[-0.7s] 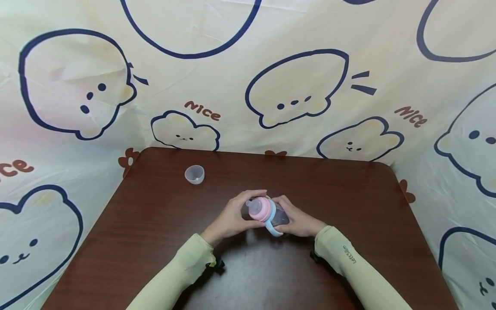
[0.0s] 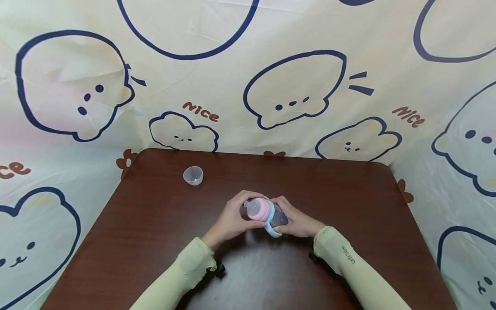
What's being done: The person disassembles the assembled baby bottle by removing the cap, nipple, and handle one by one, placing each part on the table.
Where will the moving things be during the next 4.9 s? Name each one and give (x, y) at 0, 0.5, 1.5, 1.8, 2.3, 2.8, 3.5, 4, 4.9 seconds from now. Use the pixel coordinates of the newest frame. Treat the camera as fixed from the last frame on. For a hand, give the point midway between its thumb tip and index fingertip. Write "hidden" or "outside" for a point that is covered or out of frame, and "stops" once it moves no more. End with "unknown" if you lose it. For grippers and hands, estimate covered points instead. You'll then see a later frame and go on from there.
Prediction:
pink nipple collar with straw: (258, 209) (258, 210) (257, 209) (257, 210) (256, 211) (256, 209) (256, 205) (253, 203) (250, 197)
left hand: (260, 211) (259, 211) (258, 211) (258, 211) (259, 212) (259, 211) (257, 206) (257, 204) (254, 199)

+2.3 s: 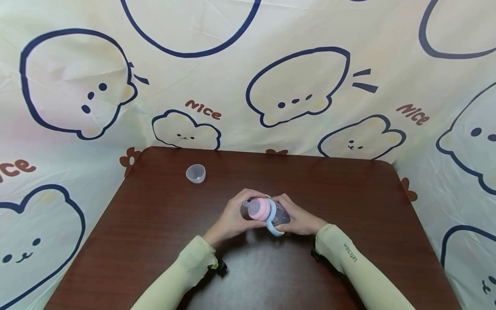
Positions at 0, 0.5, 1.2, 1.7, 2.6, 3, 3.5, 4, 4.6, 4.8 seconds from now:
pink nipple collar with straw: (259, 209) (259, 207) (258, 203) (256, 201) (253, 195) (251, 191) (248, 184) (242, 175) (240, 165) (242, 164)
left hand: (262, 211) (262, 209) (260, 205) (259, 203) (256, 197) (254, 192) (251, 184) (245, 176) (242, 166) (243, 165)

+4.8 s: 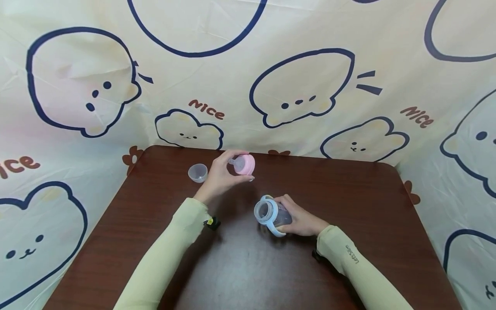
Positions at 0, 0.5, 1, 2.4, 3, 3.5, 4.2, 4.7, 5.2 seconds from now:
pink nipple collar with straw: (244, 164) (246, 158) (248, 153) (236, 160) (233, 161) stops
left hand: (246, 165) (248, 159) (250, 154) (235, 158) (233, 160) (231, 160) (230, 160) (231, 161) (237, 161)

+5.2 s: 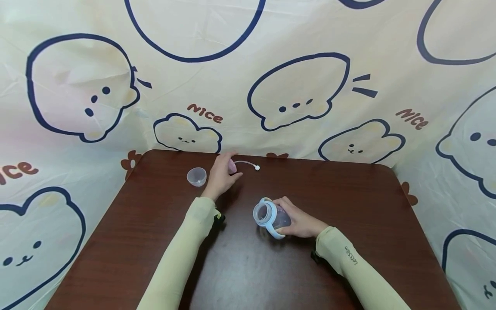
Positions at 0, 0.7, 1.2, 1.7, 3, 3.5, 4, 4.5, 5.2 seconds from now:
light blue bottle handle ring: (269, 225) (270, 225) (269, 225) (269, 225) (263, 221) (256, 217) (249, 208) (244, 203) (230, 191)
left hand: (235, 164) (268, 208) (267, 218) (268, 220) (261, 216) (255, 211) (246, 203) (243, 197) (227, 185)

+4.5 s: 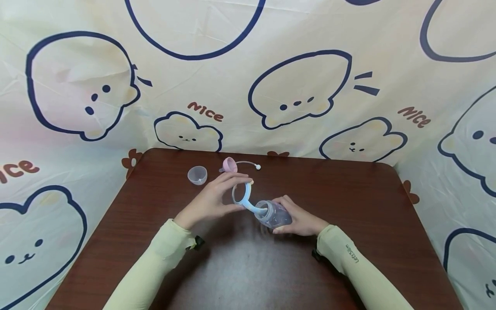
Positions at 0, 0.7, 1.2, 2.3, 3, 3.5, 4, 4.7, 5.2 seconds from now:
light blue bottle handle ring: (245, 201) (231, 189) (214, 179) (189, 167) (176, 168) (172, 169) (173, 173) (175, 178) (174, 179)
left hand: (243, 196) (228, 183) (211, 174) (182, 161) (170, 164) (164, 166) (164, 170) (167, 174) (167, 176)

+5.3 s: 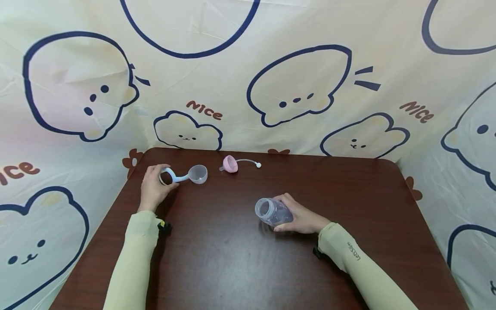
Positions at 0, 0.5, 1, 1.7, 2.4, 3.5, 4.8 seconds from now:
clear baby bottle body: (274, 212) (275, 212) (275, 212) (274, 213) (274, 212) (272, 202) (270, 200)
left hand: (168, 176) (167, 178) (168, 177) (173, 170) (254, 219) (258, 205) (259, 201)
right hand: (268, 215) (267, 215) (267, 215) (267, 215) (267, 215) (265, 205) (261, 202)

